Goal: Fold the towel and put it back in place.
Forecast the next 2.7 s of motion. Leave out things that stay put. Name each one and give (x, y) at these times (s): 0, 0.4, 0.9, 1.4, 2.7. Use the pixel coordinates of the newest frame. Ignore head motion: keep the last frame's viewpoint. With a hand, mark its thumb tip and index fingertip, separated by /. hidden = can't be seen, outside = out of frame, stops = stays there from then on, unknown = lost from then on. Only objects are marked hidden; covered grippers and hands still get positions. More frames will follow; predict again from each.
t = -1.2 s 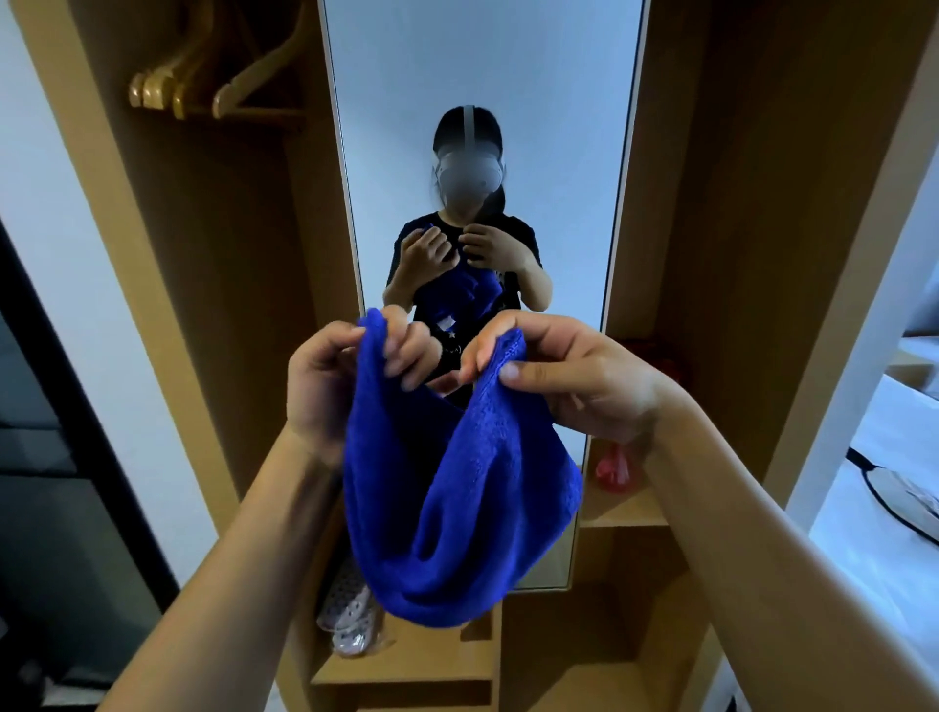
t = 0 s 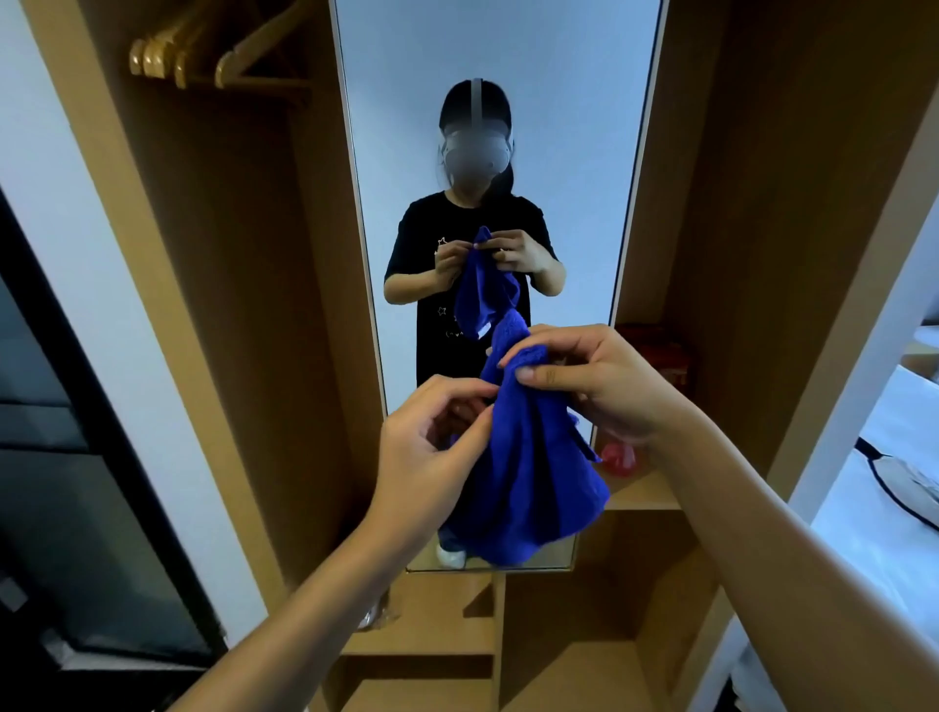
blue towel: (525, 462) (535, 439) (497, 440) (530, 459) (499, 469)
left hand: (497, 410)/(503, 388) (510, 420)/(502, 476) (455, 437)/(430, 410) (488, 491)/(487, 474) (464, 410)/(441, 394)
right hand: (519, 377)/(501, 366) (524, 374)/(507, 357) (540, 383)/(531, 370) (542, 377)/(535, 374) (563, 371)/(526, 390)

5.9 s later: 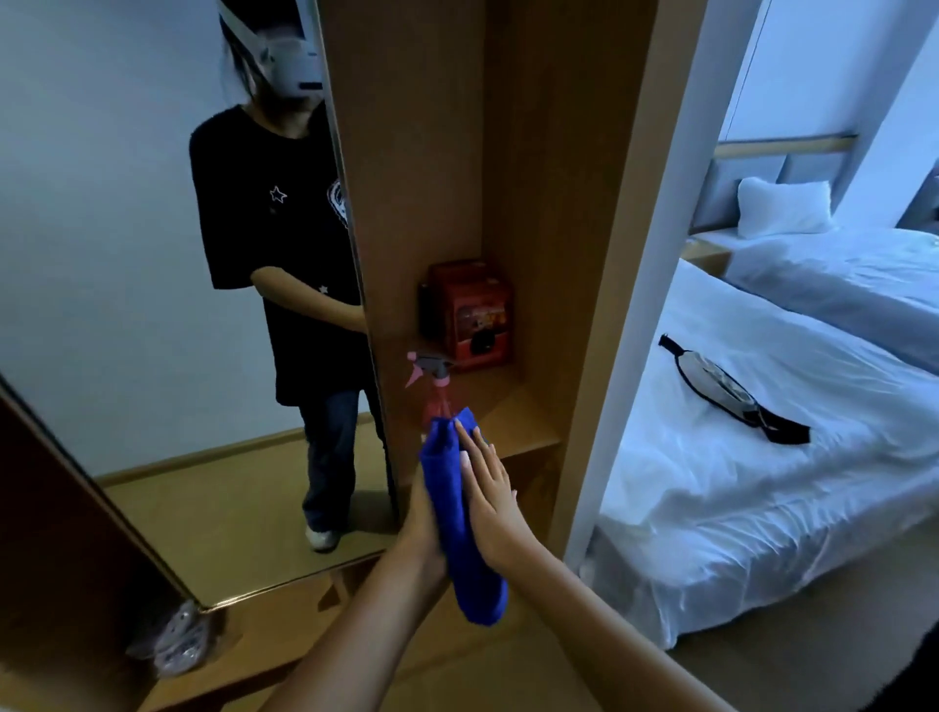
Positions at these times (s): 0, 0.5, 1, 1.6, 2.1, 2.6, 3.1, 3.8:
blue towel: (458, 517) (492, 453) (515, 409) (512, 420) (505, 403) stops

